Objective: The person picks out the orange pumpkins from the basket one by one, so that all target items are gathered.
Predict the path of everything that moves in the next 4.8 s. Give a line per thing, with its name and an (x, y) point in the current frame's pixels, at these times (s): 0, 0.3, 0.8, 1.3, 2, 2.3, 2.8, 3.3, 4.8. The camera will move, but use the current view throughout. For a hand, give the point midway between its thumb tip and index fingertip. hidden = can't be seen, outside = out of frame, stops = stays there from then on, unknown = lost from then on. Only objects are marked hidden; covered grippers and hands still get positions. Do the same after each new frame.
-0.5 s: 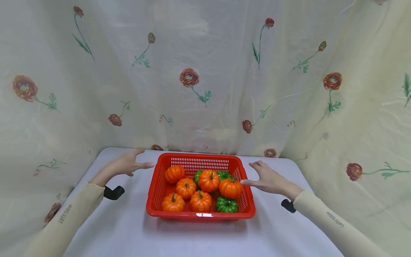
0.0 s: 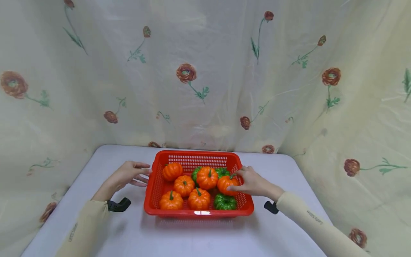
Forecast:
small orange pumpkin: (227, 185) (227, 185) (224, 185) (224, 186) (229, 184) (234, 182) (251, 167) (262, 162) (259, 171)
right hand: (233, 179) (233, 180) (228, 181) (228, 180) (232, 179) (238, 175) (254, 164) (265, 159) (262, 166)

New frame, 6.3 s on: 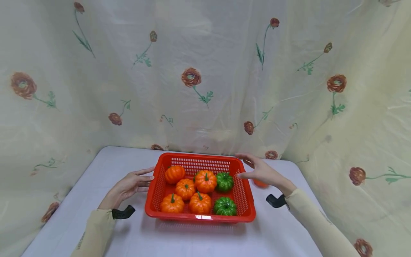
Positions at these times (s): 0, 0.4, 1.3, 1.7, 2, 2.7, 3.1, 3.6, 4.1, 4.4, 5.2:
small orange pumpkin: (205, 181) (205, 181) (206, 181) (205, 181) (205, 182) (205, 181) (207, 176) (213, 178) (224, 179) (234, 180) (268, 172)
right hand: (238, 163) (224, 163) (210, 175) (210, 176) (210, 176) (210, 175) (212, 170) (219, 171) (230, 172) (239, 174) (271, 167)

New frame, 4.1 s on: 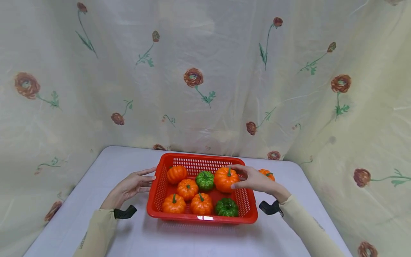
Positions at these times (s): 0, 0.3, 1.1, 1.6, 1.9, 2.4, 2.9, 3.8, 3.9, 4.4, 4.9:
small orange pumpkin: (226, 179) (236, 181) (270, 173) (285, 176) (288, 178) (287, 183) stops
right hand: (232, 173) (241, 174) (273, 168) (287, 171) (290, 173) (290, 178) (288, 179) (291, 178) (292, 178) (295, 173) (281, 163)

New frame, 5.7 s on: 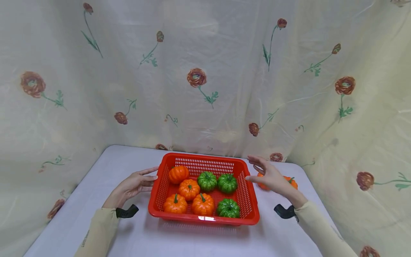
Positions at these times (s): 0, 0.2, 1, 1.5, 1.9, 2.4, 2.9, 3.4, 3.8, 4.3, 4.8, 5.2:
small orange pumpkin: (203, 205) (203, 205) (203, 205) (203, 205) (203, 205) (204, 205) (204, 205) (204, 203) (205, 200) (209, 194) (221, 192) (237, 188)
right hand: (249, 164) (241, 165) (215, 180) (209, 189) (205, 192) (208, 197) (209, 198) (209, 195) (209, 190) (214, 186) (227, 184) (243, 181)

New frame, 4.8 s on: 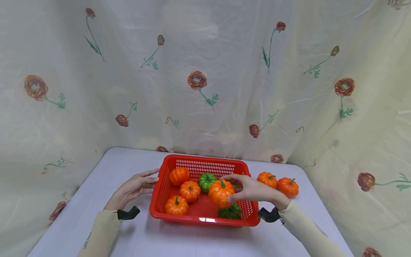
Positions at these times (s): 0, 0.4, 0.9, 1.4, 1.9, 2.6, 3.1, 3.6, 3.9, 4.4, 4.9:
small orange pumpkin: (222, 193) (238, 190) (270, 190) (281, 197) (281, 200) (279, 201) stops
right hand: (227, 185) (244, 182) (274, 183) (283, 190) (284, 192) (281, 194) (281, 193) (281, 192) (282, 189) (275, 178) (254, 169)

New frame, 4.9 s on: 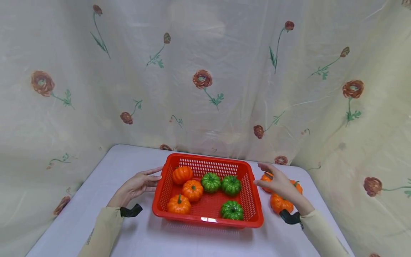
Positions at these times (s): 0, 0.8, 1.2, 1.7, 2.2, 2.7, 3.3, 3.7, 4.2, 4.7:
small orange pumpkin: (179, 205) (179, 205) (179, 205) (179, 205) (179, 205) (177, 206) (177, 205) (178, 204) (182, 202) (192, 195)
right hand: (257, 170) (210, 184) (196, 190) (189, 193) (186, 197) (184, 198) (184, 197) (185, 197) (189, 193) (198, 187)

